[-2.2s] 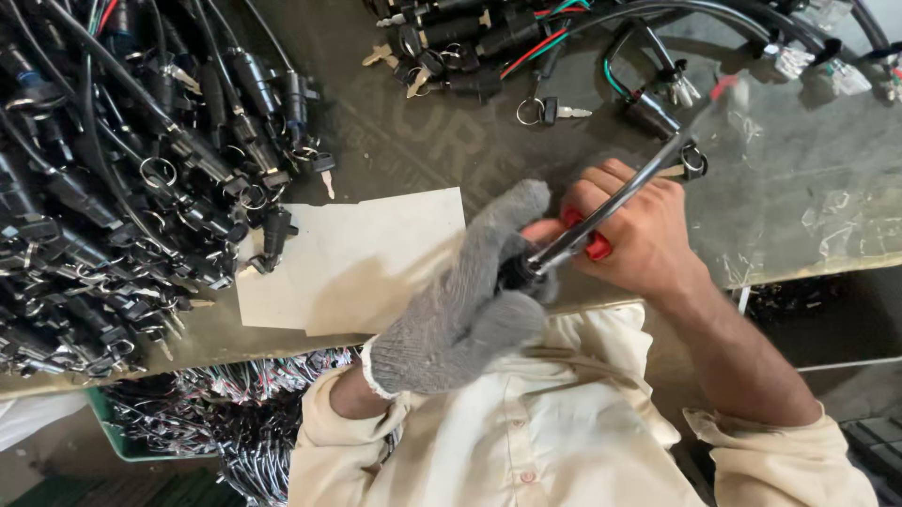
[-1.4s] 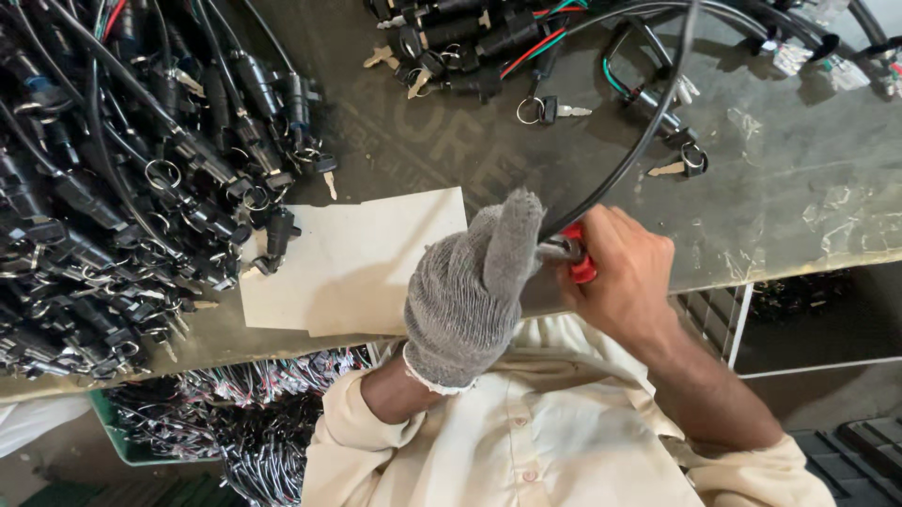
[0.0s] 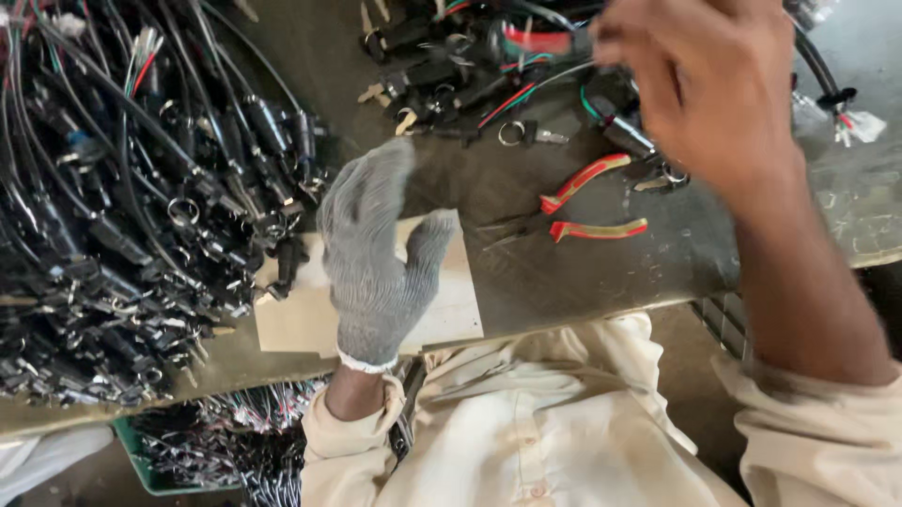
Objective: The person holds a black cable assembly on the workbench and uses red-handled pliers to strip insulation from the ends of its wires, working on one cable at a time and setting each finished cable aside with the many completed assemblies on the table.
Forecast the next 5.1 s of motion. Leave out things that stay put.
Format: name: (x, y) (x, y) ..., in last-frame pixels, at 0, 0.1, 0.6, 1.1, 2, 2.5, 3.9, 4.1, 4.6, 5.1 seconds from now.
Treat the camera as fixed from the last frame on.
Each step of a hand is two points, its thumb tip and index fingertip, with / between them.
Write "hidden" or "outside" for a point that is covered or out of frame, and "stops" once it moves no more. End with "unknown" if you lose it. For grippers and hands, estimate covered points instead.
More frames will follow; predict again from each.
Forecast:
black key-switch cable assembly: (571, 42) (546, 197) (601, 220) (655, 330) (705, 342) (747, 310) (463, 219) (472, 271) (497, 266) (453, 148)
left hand: (454, 212)/(395, 150) (455, 239)/(370, 161) (582, 313)/(581, 289) (571, 373)/(576, 279) (694, 387)/(687, 332) (645, 345)/(665, 352) (589, 246)/(569, 204) (595, 298)/(618, 238) (590, 294)/(597, 268) (505, 219)/(528, 187)
right hand: (600, 93)/(598, 82) (596, 162)/(595, 150) (634, 208)/(585, 216) (616, 357)/(591, 342) outside outside (592, 248)/(570, 233) (604, 275)/(567, 255) (592, 308)/(537, 261) (558, 285)/(600, 190)

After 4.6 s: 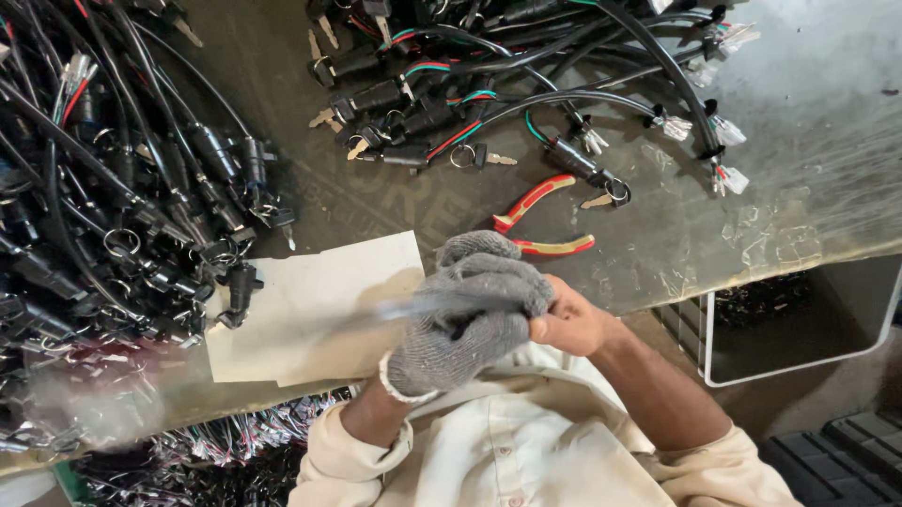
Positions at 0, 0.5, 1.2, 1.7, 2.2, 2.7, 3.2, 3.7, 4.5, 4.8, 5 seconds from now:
red-handled pliers: (519, 230) (519, 230) (610, 212) (525, 272) (523, 274) (527, 275) (525, 280) (535, 282) (511, 227) stops
black key-switch cable assembly: (437, 301) (386, 192) (510, 199) (555, 211) (543, 214) (542, 205) (560, 199) (569, 223) hidden hidden hidden
black key-switch cable assembly: (536, 99) (536, 99) (536, 99) (536, 99) (536, 99) (536, 99) (536, 99) (536, 99) (484, 179) (563, 198) (598, 200)
left hand: (521, 326)/(526, 302) (438, 260)/(461, 227) (474, 303)/(503, 258) (476, 307)/(479, 238) (462, 299)/(461, 227) (502, 308)/(471, 241) (475, 294)/(467, 245) (496, 340)/(504, 259) (443, 241)/(396, 171) (511, 316)/(506, 281) (477, 267)/(501, 248)
right hand: (529, 336)/(479, 292) (497, 316)/(529, 226) (565, 244)/(570, 211) (495, 269)/(506, 227) (491, 258)/(525, 244) (512, 270)/(523, 252) (515, 289)/(519, 252) (481, 276)/(517, 258) (545, 171)/(522, 177) (627, 173)/(608, 154) (588, 228)/(529, 255)

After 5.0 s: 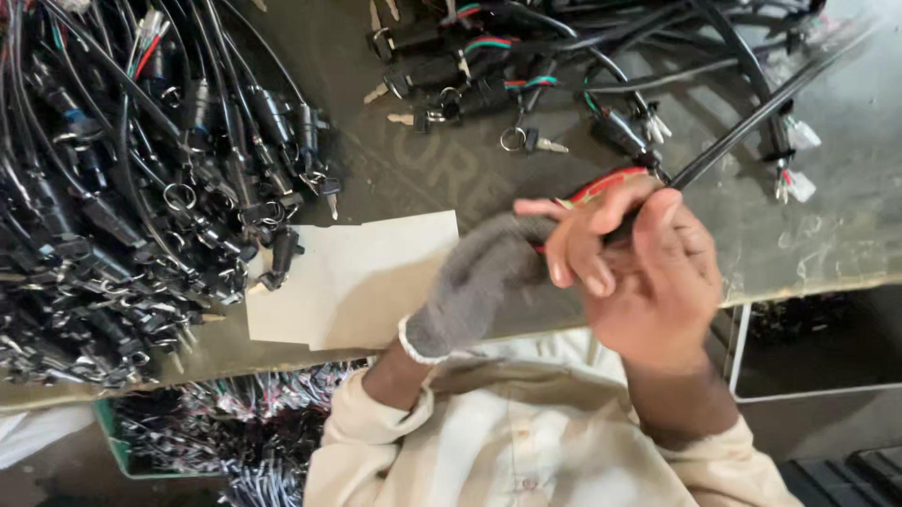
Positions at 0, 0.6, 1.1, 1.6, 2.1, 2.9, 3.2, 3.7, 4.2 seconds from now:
black key-switch cable assembly: (662, 194) (517, 282) (705, 391) (526, 188) (423, 271) (452, 194) (491, 165) (460, 190) (483, 170)
left hand: (524, 253)/(550, 237) (404, 272)/(458, 277) (639, 400)/(645, 388) (485, 247)/(526, 241) (522, 291)/(512, 251) (537, 270)/(512, 214) (533, 285)/(508, 218) (540, 306)/(553, 254) (542, 282)/(547, 245)
right hand: (654, 222)/(587, 244) (501, 315)/(493, 286) outside (619, 215)/(570, 156) (539, 258)/(562, 211) (543, 269)/(548, 225) (556, 254)/(536, 235) (542, 300)/(500, 288) (569, 260)/(576, 234)

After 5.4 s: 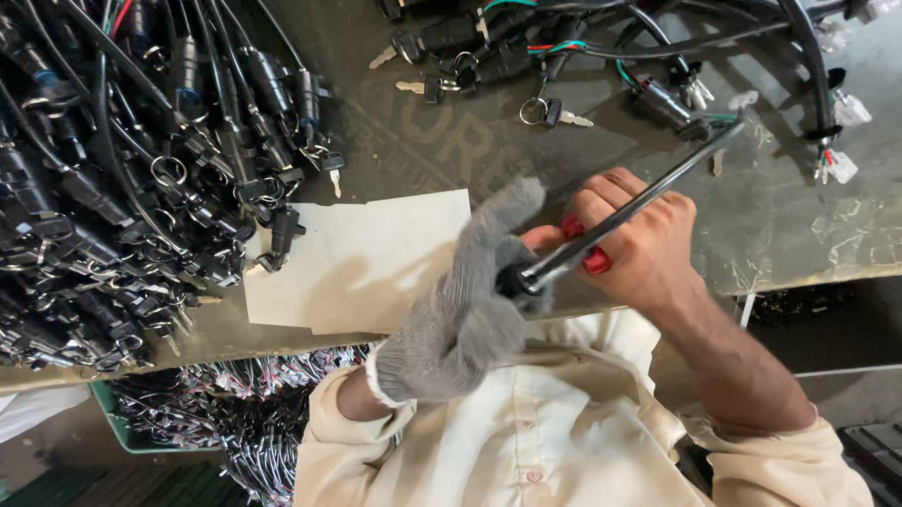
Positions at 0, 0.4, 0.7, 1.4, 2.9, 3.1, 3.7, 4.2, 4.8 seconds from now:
red-handled pliers: (581, 246) (567, 252) (587, 262) (585, 278) (596, 194) stops
black key-switch cable assembly: (613, 223) (607, 175) (624, 169) (655, 298) hidden hidden hidden hidden hidden
black key-switch cable assembly: (634, 54) (634, 54) (634, 54) (634, 54) (567, 164) (629, 188) (477, 243) (681, 389) (571, 203)
left hand: (535, 313)/(543, 220) (549, 295)/(523, 213) (527, 280)/(529, 216) (548, 367)/(581, 273) (521, 286)/(501, 223) (553, 289)/(546, 238) (439, 250)/(491, 245) (648, 414)/(654, 392) (527, 245)/(573, 237)
right hand: (532, 235)/(587, 220) (555, 268)/(558, 229) (571, 254)/(590, 237) (531, 281)/(574, 262) (617, 184)/(615, 152) (594, 237)/(546, 221) (499, 282)/(503, 265) outside/(786, 445) (850, 101)/(752, 69)

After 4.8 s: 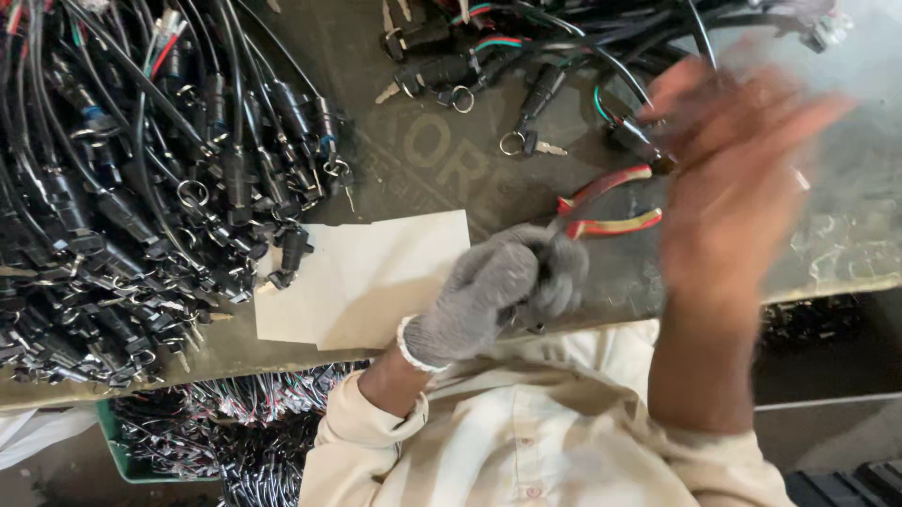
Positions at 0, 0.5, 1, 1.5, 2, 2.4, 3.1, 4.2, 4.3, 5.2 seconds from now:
red-handled pliers: (578, 215) (578, 215) (578, 215) (578, 215) (578, 215) (578, 215) (578, 215) (581, 254) (577, 264) (577, 266)
black key-switch cable assembly: (564, 225) (456, 255) (424, 272) (439, 248) (425, 258) (418, 243) (420, 286) (622, 200) (624, 205) (621, 180)
left hand: (519, 261)/(564, 255) (542, 280)/(530, 238) (553, 277)/(539, 247) (533, 278)/(494, 221) (529, 289)/(503, 232) (547, 279)/(518, 223) (559, 319)/(564, 298) (535, 289)/(550, 230) (530, 289)/(546, 228) (533, 281)/(518, 223)
right hand: (798, 130)/(716, 103) (590, 281)/(567, 239) (557, 268)/(566, 225) (554, 268)/(558, 226) (547, 283)/(541, 245) (559, 263)/(538, 267) (553, 313)/(511, 285) (558, 261)/(572, 228) (543, 261)/(575, 234) (572, 275)/(586, 246)

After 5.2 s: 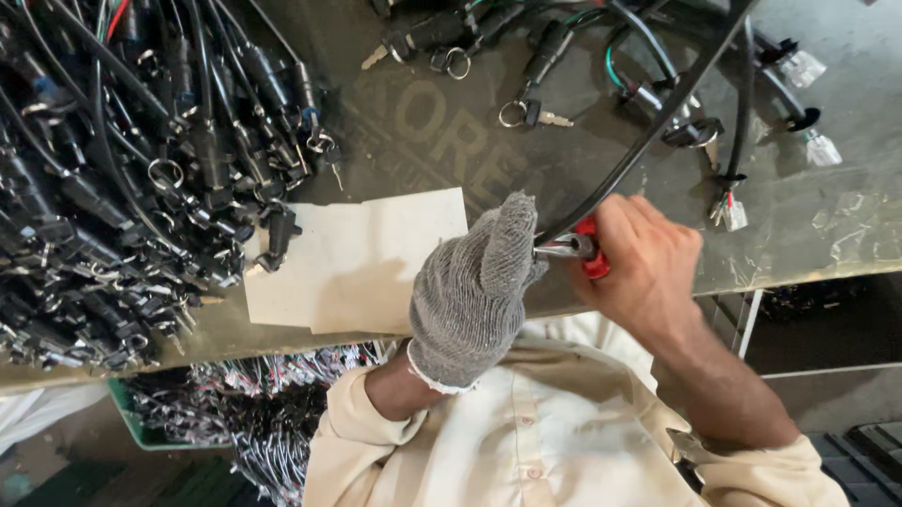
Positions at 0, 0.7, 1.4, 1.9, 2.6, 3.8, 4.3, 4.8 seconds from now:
red-handled pliers: (584, 248) (585, 265) (585, 202) stops
black key-switch cable assembly: (634, 152) (675, 238) hidden hidden hidden hidden hidden hidden
black key-switch cable assembly: hidden hidden hidden (567, 109) (561, 179) (498, 255) (578, 323) (669, 310)
left hand: (536, 264)/(520, 204) (545, 343)/(564, 252) (229, 121)/(85, 46) (527, 196)/(441, 104) (557, 260)/(521, 185) (389, 222)/(435, 196) (600, 397)/(618, 294) (585, 331)/(584, 316)
right hand: (577, 255)/(593, 225) (517, 256)/(561, 237) (574, 133)/(619, 75) (647, 116)/(639, 104) (565, 191)/(592, 178) (519, 296)/(544, 290) (610, 406)/(553, 292) outside/(850, 256)

